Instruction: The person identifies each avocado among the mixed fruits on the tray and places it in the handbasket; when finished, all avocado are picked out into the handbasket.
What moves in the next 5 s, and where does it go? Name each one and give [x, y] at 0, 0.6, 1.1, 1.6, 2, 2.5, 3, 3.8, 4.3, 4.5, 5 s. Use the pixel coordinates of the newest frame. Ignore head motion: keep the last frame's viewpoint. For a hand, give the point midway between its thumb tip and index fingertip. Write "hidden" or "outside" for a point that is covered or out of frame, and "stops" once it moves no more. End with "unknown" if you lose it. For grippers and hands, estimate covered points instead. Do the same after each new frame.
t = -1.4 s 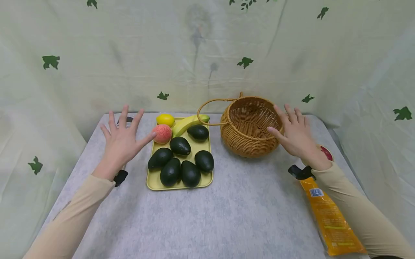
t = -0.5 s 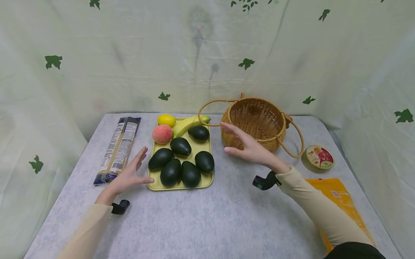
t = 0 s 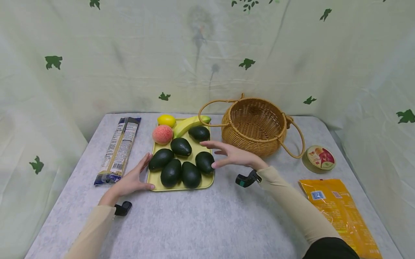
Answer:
dark green avocado: [205, 162] [205, 162] [205, 162] [205, 155] [208, 145] [229, 124] [257, 113] [253, 122] [246, 126] [264, 135] [264, 135]
right hand: [200, 154] [195, 160] [194, 163] [196, 153] [202, 140] [226, 119] [253, 108] [245, 119] [237, 123] [237, 121] [242, 114]

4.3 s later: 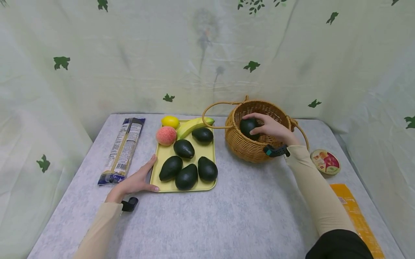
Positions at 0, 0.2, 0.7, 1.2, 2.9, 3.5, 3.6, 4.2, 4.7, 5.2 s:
dark green avocado: [250, 129] [268, 138] stops
dark green avocado: [207, 169] [207, 169] [207, 169] [207, 169] [206, 169] [214, 143] [218, 137] [251, 117] [260, 119] [249, 124]
right hand: [241, 125] [241, 123] [246, 116] [227, 133] [195, 168] [208, 138] [213, 133] [246, 112] [252, 113] [255, 115]

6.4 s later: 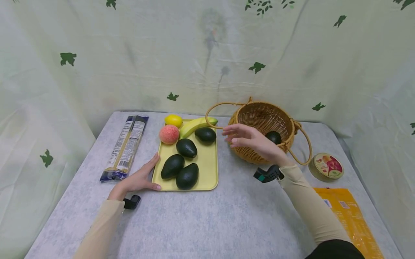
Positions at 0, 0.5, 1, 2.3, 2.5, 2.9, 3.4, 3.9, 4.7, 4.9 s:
dark green avocado: [187, 176] [187, 176] [187, 176] [205, 167] [214, 157] [233, 136] [266, 120] [273, 119] [262, 121] [256, 133]
right hand: [222, 136] [197, 162] [186, 172] [197, 162] [207, 151] [228, 132] [261, 113] [263, 114] [260, 121] [259, 120]

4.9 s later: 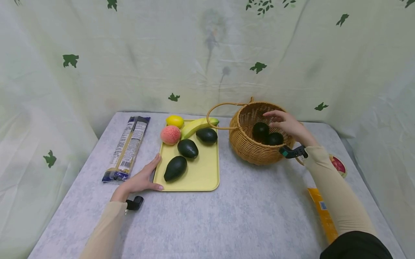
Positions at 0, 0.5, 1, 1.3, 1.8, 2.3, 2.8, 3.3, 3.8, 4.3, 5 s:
dark green avocado: [176, 168] [176, 168] [176, 168] [176, 168] [176, 168] [175, 169] [173, 173] [177, 170] [203, 151] [229, 130] [265, 120]
right hand: [260, 120] [254, 117] [228, 124] [207, 140] [182, 157] [167, 171] [168, 177] [170, 173] [195, 146] [225, 125] [259, 112]

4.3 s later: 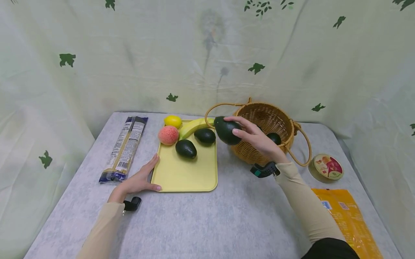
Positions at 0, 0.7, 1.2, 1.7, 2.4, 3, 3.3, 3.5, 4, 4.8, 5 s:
dark green avocado: [228, 130] [263, 120] [259, 121] [251, 125] [257, 131] stops
right hand: [223, 126] [258, 113] [253, 112] [244, 116] [246, 112] [216, 119] [197, 130] [190, 138] [180, 147] [177, 154] [179, 151]

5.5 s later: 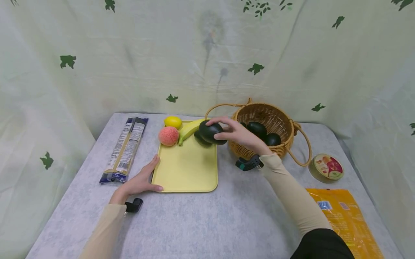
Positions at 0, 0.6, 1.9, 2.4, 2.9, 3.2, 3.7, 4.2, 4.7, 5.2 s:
dark green avocado: [212, 132] [272, 117] [263, 135] [255, 126] stops
right hand: [205, 130] [264, 113] [253, 130] [253, 124] [239, 115] [220, 121] [199, 134] [193, 141] [192, 141] [191, 145]

